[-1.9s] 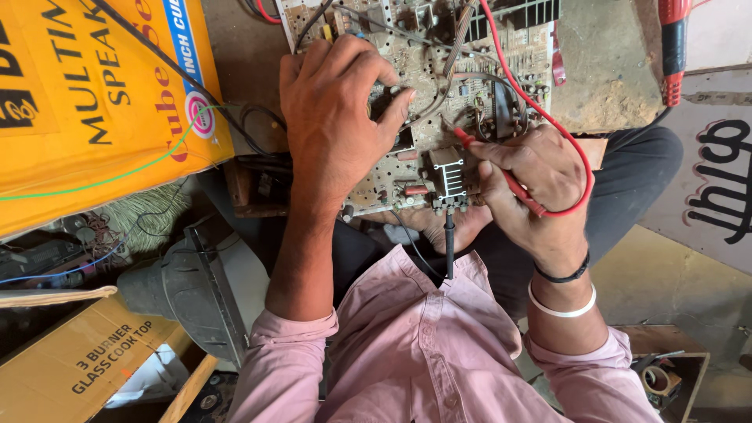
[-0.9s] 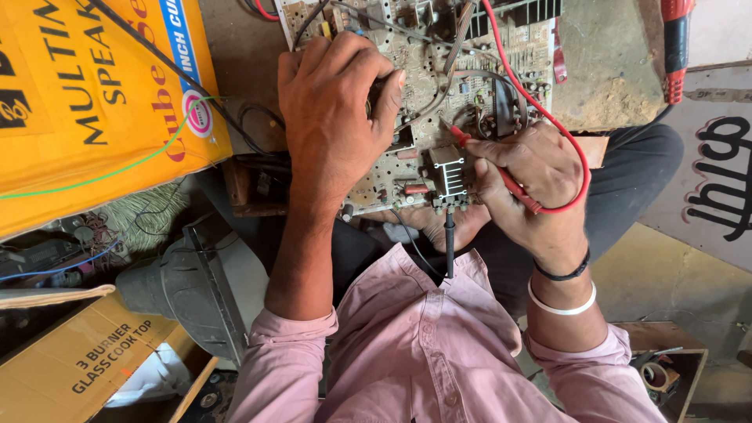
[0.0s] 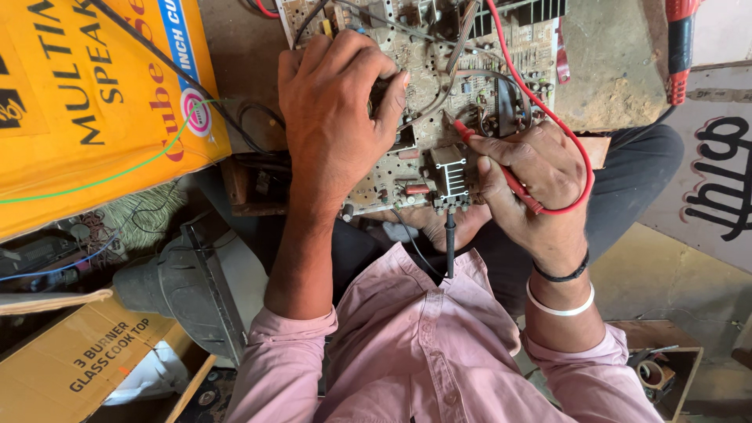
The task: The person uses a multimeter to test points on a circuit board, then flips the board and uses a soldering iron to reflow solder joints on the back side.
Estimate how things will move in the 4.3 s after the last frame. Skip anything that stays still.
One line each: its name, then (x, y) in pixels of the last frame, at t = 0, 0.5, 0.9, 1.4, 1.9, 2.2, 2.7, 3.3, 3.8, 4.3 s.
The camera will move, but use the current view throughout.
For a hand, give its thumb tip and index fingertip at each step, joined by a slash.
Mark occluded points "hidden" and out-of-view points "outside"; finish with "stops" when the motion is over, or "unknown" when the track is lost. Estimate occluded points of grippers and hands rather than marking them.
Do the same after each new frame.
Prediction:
red multimeter probe: (499, 168) (499, 173) (495, 170) (496, 171) (524, 187) (512, 180) (505, 172) (510, 168) (500, 173) (502, 168)
right hand: (486, 163)/(481, 140) (479, 171)/(477, 152) (477, 165)/(474, 145) (479, 166)/(476, 146) (517, 180)/(503, 169) (500, 175)/(486, 160) (494, 169)/(483, 153) (501, 160)/(489, 143) (487, 166)/(477, 150) (488, 158)/(482, 143)

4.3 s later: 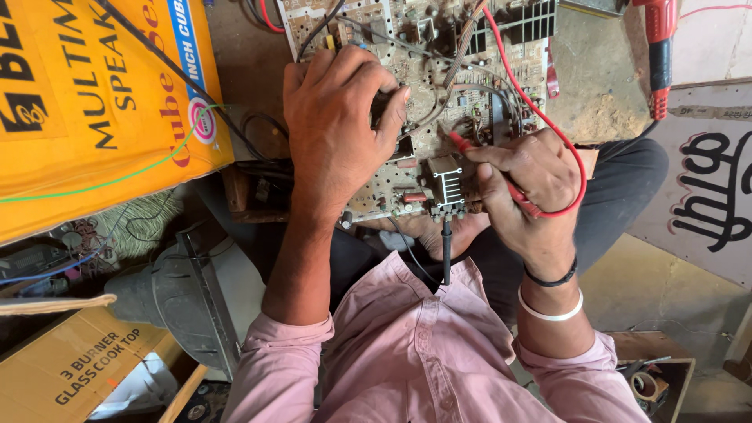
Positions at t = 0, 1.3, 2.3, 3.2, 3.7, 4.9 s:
red multimeter probe: (497, 175) (490, 176) (494, 172) (488, 178) (492, 178) (503, 190)
right hand: (483, 167)/(478, 152) (475, 174)/(467, 150) (480, 174)/(478, 148) (469, 182)/(466, 153) (478, 174)/(481, 154) (489, 183)/(489, 164)

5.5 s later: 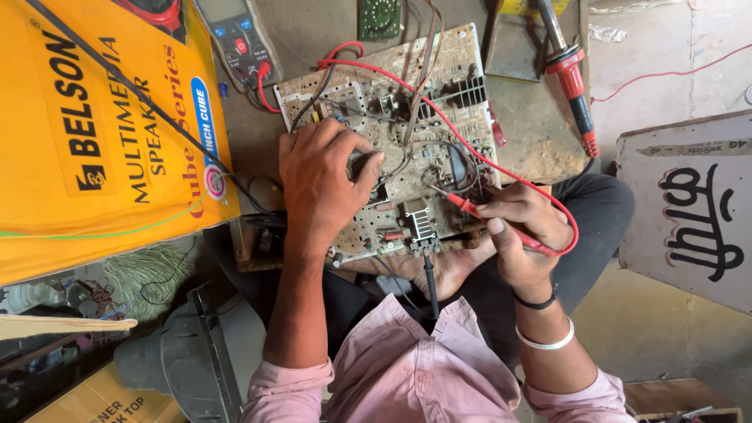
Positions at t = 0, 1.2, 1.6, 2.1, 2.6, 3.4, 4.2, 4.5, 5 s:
red multimeter probe: (501, 226) (506, 224) (506, 226) (493, 229) (484, 246) (497, 247) (494, 248) stops
right hand: (490, 217)/(487, 208) (491, 218)/(489, 211) (493, 220)/(490, 210) (480, 222)/(478, 212) (471, 234)/(469, 227) (483, 242)/(481, 234) stops

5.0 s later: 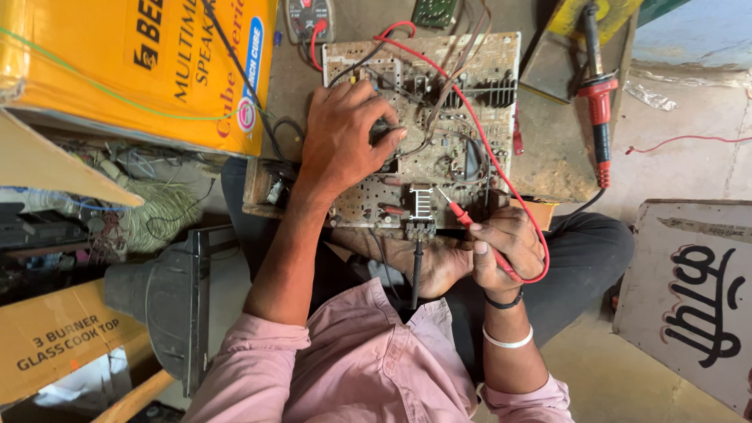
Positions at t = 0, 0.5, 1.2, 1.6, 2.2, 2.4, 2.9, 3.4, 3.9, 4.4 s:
red multimeter probe: (485, 242) (482, 242) (496, 200) (487, 200) (464, 202) (441, 201) (465, 207) (458, 213) (475, 201) (504, 205)
right hand: (475, 235)/(477, 226) (474, 236)/(475, 227) (462, 201)/(469, 186) (457, 201)/(464, 191) (435, 203)/(434, 197) (425, 204)/(435, 193) (428, 207)/(447, 190) (434, 206)/(440, 194) (436, 208)/(459, 174) (451, 200)/(465, 183)

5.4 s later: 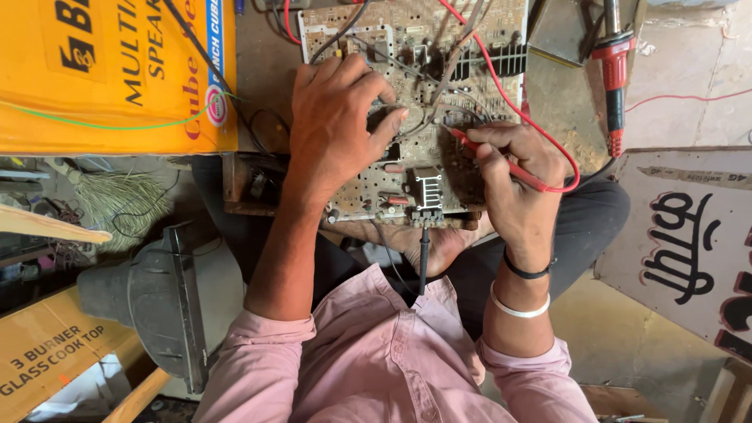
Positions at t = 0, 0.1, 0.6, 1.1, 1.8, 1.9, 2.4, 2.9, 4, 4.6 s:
red multimeter probe: (503, 162) (504, 162) (502, 161) (517, 162) (510, 157) (509, 157) (515, 153) (508, 153) (498, 172) (479, 171)
right hand: (492, 151)/(480, 138) (490, 149)/(481, 136) (484, 144)/(480, 132) (511, 147)/(496, 137) (503, 142)/(489, 128) (502, 141)/(491, 128) (507, 136)/(494, 124) (500, 136)/(487, 123) (485, 160)/(473, 146) (461, 163)/(453, 147)

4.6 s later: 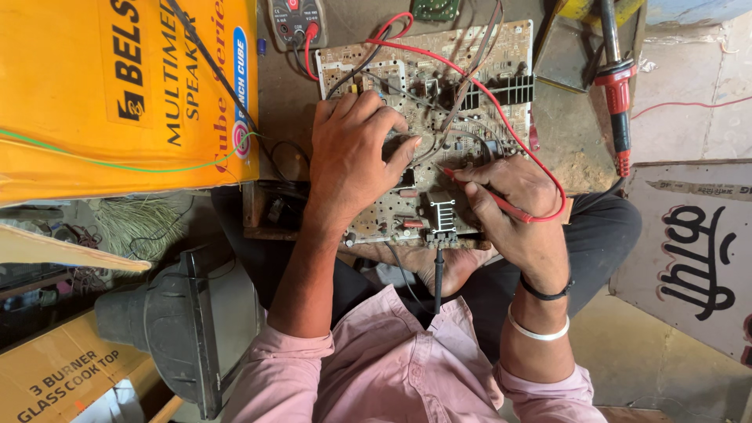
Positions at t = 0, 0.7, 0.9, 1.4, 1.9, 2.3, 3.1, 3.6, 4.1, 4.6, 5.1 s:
red multimeter probe: (489, 195) (487, 195) (493, 196) (491, 194) (488, 193) (488, 194) (516, 188) (498, 201) stops
right hand: (470, 187)/(462, 172) (469, 192)/(461, 176) (472, 189)/(463, 175) (470, 189)/(463, 175) (471, 188)/(464, 173) (470, 190)/(463, 175) (496, 177)/(498, 162) (478, 191)/(474, 175) (471, 195)/(470, 180) (476, 197)/(471, 183) (479, 196)/(476, 180)

